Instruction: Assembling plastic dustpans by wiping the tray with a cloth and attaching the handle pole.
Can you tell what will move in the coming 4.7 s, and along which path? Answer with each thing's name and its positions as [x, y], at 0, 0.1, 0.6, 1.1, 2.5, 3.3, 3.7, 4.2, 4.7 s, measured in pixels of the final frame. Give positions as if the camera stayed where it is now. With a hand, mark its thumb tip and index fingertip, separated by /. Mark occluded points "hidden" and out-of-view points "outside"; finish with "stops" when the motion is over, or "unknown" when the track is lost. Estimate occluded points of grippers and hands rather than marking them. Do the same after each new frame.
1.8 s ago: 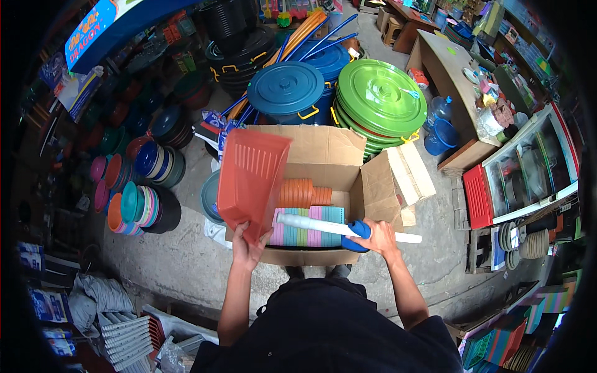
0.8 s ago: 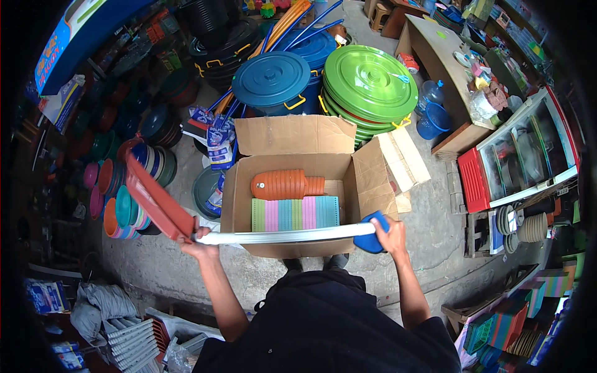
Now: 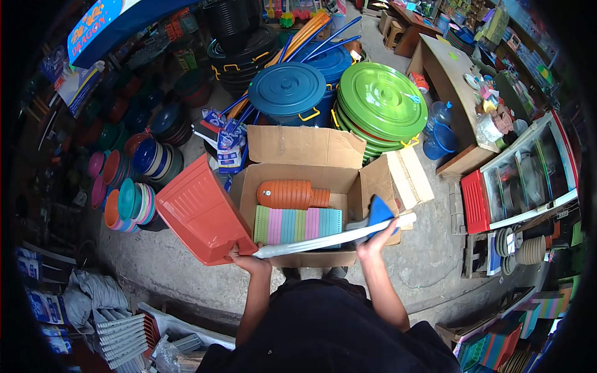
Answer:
red plastic dustpan tray: [205, 213] [206, 213] [247, 198] [267, 190] [233, 293] [197, 308] [171, 291] [138, 264] [127, 258]
white plastic handle pole: [331, 241] [332, 241] [369, 214] [324, 237] [274, 289] [204, 283] [183, 270] [140, 248] [116, 256]
blue cloth: [381, 214] [390, 211] [377, 198] [323, 241] [240, 291] [201, 253] [177, 239] [156, 229] [124, 226]
left hand: [232, 246]/[238, 241] [231, 247]/[236, 240] [256, 237]/[256, 230] [262, 224]/[238, 213] [239, 310]/[220, 302] [203, 324]/[190, 323] [175, 308]/[166, 306] [139, 279]/[134, 277] [122, 275]/[119, 273]
right hand: [398, 221]/[378, 210] [413, 219]/[397, 202] [399, 209]/[387, 196] [321, 241]/[321, 217] [256, 295]/[231, 285] [200, 250]/[207, 249] [173, 237]/[183, 236] [155, 231]/[160, 230] [125, 234]/[130, 233]

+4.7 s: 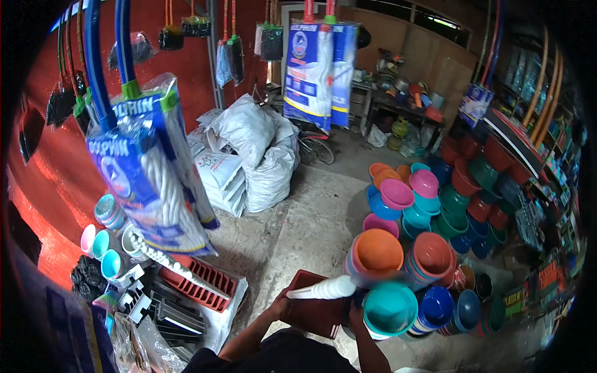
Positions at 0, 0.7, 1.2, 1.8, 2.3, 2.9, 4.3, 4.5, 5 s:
red plastic dustpan tray: [315, 305] [287, 257] [266, 253] [223, 227] [203, 219] [176, 210] [176, 260] stops
white plastic handle pole: [319, 291] [241, 299] [251, 304] [215, 263] [197, 250] [188, 232] [200, 237] [204, 241] [200, 233]
blue cloth: [359, 297] [311, 228] [272, 219] [236, 201] [214, 197] [177, 190] [168, 250] [172, 252] [173, 252]
left hand: [290, 298]/[294, 288] [261, 271]/[265, 273] [255, 274]/[261, 271] [216, 247]/[215, 249] [201, 233]/[197, 238] [181, 221]/[178, 230] [184, 264]/[190, 270] stops
right hand: [349, 302]/[349, 303] [309, 237]/[310, 234] [277, 227]/[274, 227] [240, 209]/[240, 206] [217, 200]/[217, 197] [181, 192]/[178, 191] [172, 247]/[170, 249] [175, 250]/[174, 251] [175, 249]/[175, 251]

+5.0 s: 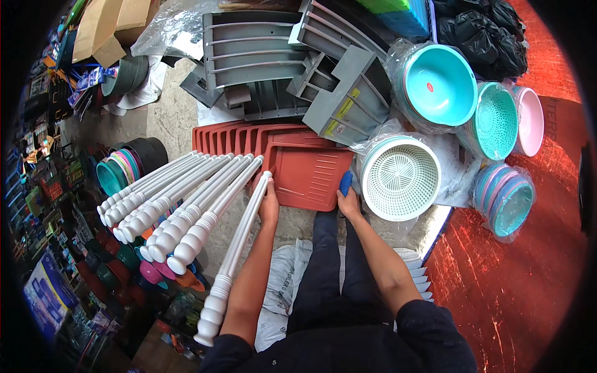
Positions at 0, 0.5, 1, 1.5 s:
red plastic dustpan tray: [307, 175] [304, 168] [306, 161] [307, 161]
white plastic handle pole: [234, 250] [232, 244] [222, 217] [226, 196]
blue cloth: [346, 182] [347, 168] [343, 170] [328, 215]
left hand: [270, 180]/[262, 174] [270, 174]/[265, 168] [266, 170]/[263, 167] [300, 192]/[286, 182]
right hand: [338, 190]/[346, 185] [339, 175]/[345, 170] [339, 193]/[350, 172] [335, 222]/[334, 215]

